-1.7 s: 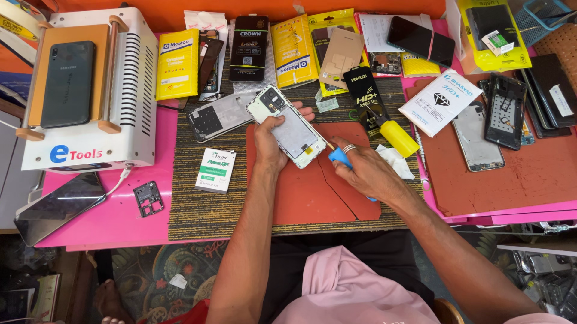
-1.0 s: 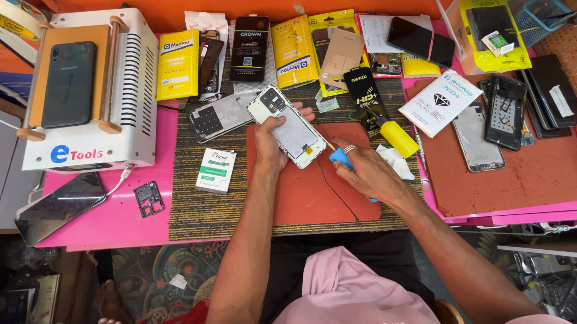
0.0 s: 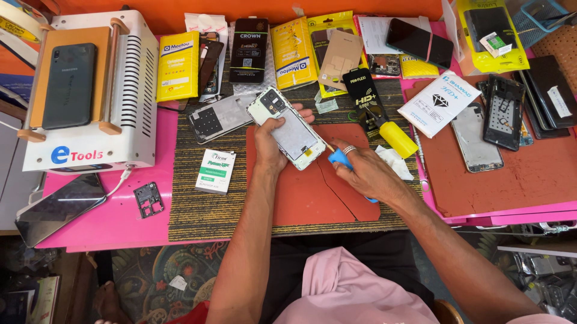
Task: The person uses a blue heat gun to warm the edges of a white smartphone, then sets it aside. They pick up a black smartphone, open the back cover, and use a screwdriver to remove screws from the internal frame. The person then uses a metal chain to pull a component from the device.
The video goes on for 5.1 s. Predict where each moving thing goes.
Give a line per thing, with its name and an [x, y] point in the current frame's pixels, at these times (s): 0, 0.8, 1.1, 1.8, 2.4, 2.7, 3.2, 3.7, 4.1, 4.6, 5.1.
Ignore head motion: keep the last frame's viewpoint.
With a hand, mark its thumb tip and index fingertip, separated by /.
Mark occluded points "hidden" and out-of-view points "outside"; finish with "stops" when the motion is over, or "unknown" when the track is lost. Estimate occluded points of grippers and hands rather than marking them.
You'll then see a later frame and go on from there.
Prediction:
white opened smartphone frame: [286, 128] [288, 128] [289, 128] [292, 128] [296, 132] [301, 135] stops
blue electric tool with metal tip: [347, 166] [344, 163] [345, 162] [350, 159] [356, 153] [347, 152] [327, 157] stops
left hand: [281, 121]/[299, 104] [284, 121]/[303, 105] [285, 121]/[304, 105] [286, 122]/[304, 105] [293, 127]/[308, 111] [300, 131]/[311, 114] [301, 131]/[312, 112] [301, 131]/[314, 114] [303, 130]/[318, 117] stops
right hand: [337, 165]/[338, 140] [331, 160]/[334, 137] [333, 159]/[335, 137] [340, 161]/[340, 137] [346, 153]/[346, 133] [335, 149]/[331, 125] [319, 159]/[320, 129] stops

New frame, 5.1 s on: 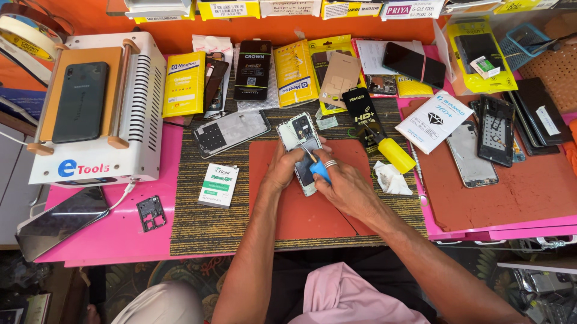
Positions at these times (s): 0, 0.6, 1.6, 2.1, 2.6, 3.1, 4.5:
white opened smartphone frame: [303, 153] [303, 152] [302, 153] [300, 145] [259, 178] [194, 201] [216, 203]
blue electric tool with metal tip: [324, 175] [320, 176] [319, 176] [362, 189] [374, 201] [370, 200] [369, 202]
left hand: [305, 149]/[320, 138] [305, 148]/[321, 138] [303, 151]/[321, 139] [300, 145]/[306, 122] [249, 171]/[237, 154] [171, 198]/[163, 184] [214, 160]/[214, 161]
right hand: [316, 178]/[318, 151] [313, 180]/[314, 151] [313, 181]/[313, 152] [363, 164]/[350, 155] [363, 185]/[365, 164] [357, 183]/[358, 166] [356, 185]/[358, 168]

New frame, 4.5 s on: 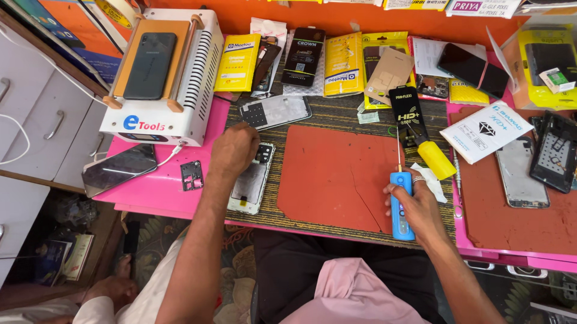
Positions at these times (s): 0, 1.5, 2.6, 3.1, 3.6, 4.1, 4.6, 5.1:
white opened smartphone frame: [251, 179] [213, 162] [201, 173] stops
blue electric tool with metal tip: [402, 205] [409, 201] [498, 169] stops
yellow squeeze bottle with black cap: [435, 159] [435, 159] [442, 154] [467, 107] [447, 118] [319, 193] [128, 186] [135, 181]
left hand: [255, 139]/[255, 140] [210, 185]/[190, 140] [349, 210]/[340, 186] [346, 209]/[338, 186] [346, 208]/[337, 184] [319, 205]/[307, 184] [149, 187]/[125, 186] [189, 214]/[170, 214]
right hand: [391, 186]/[395, 170] [406, 180]/[400, 166] [431, 164]/[448, 136] [448, 111]/[478, 97] [426, 125]/[458, 104] [325, 210]/[328, 170] [332, 197]/[338, 167] [335, 197]/[341, 166]

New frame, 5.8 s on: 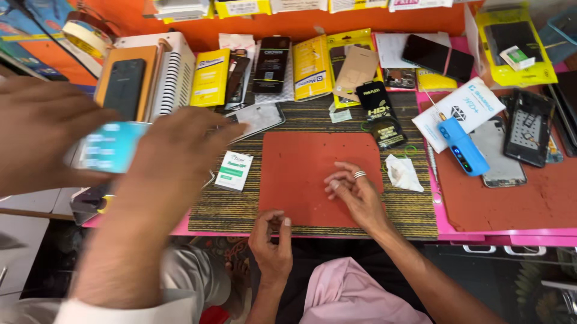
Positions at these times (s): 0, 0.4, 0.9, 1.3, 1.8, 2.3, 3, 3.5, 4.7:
black smartphone with loose working screen: [117, 148] [117, 148] [117, 148] [117, 148] [297, 188] [301, 191] [304, 191] [304, 186] [303, 167]
left hand: [285, 218]/[281, 213] [329, 179]/[340, 160] [342, 193]/[357, 168] [324, 219]/[353, 158] [283, 216]/[276, 207] [298, 213]/[295, 169] [298, 210]/[296, 156] [290, 209]/[295, 152] [239, 151]/[238, 138]
right hand: [336, 183]/[335, 165] [360, 183]/[358, 168] [354, 195]/[356, 168] [330, 211]/[343, 163] [316, 212]/[319, 152] [316, 212]/[316, 156] [316, 212]/[318, 157] [318, 204]/[317, 151] [326, 191]/[327, 147]

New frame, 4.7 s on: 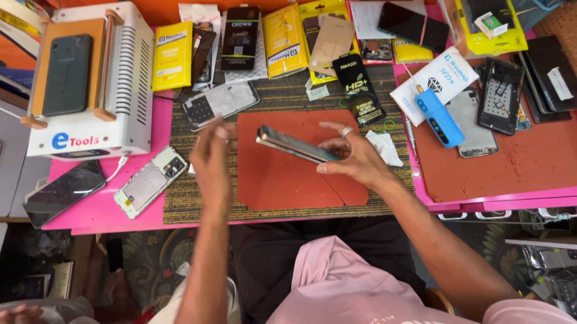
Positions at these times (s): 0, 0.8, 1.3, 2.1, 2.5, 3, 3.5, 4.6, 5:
black smartphone with loose working screen: [298, 147] [308, 147] [310, 154] [308, 166] [313, 167] [313, 168] [322, 171] [325, 152] [323, 148]
left hand: [229, 131]/[226, 116] [295, 155]/[275, 129] [302, 166]/[279, 133] [292, 198]/[266, 145] [293, 197]/[269, 143] [294, 198]/[272, 144] [295, 196]/[281, 142] [304, 172]/[285, 115] [275, 147]/[282, 124]
right hand: [322, 172]/[322, 125] [316, 169]/[324, 116] [316, 177]/[316, 121] [317, 189]/[313, 130] [330, 200]/[324, 160] [321, 203]/[318, 163] outside/[198, 290] [338, 166]/[342, 112] [333, 165]/[342, 108]

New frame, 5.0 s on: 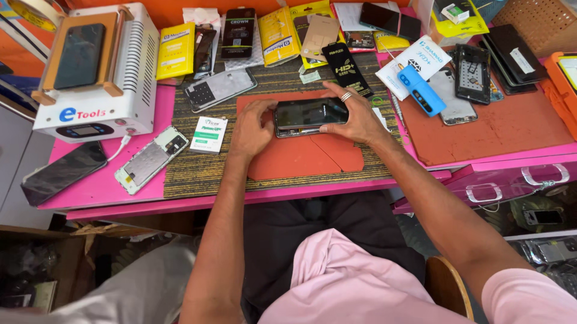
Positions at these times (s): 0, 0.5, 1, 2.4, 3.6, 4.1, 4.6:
left hand: [268, 121]/[273, 101] [276, 130]/[273, 95] [298, 141]/[288, 90] [292, 147]/[280, 95] [299, 148]/[283, 91] [298, 146]/[282, 90] [296, 134]/[281, 92]
right hand: [320, 133]/[325, 81] [320, 139]/[319, 90] [324, 128]/[308, 75] [315, 108]/[314, 102] [303, 104]/[301, 106] [302, 106]/[303, 107] [315, 136]/[296, 107]

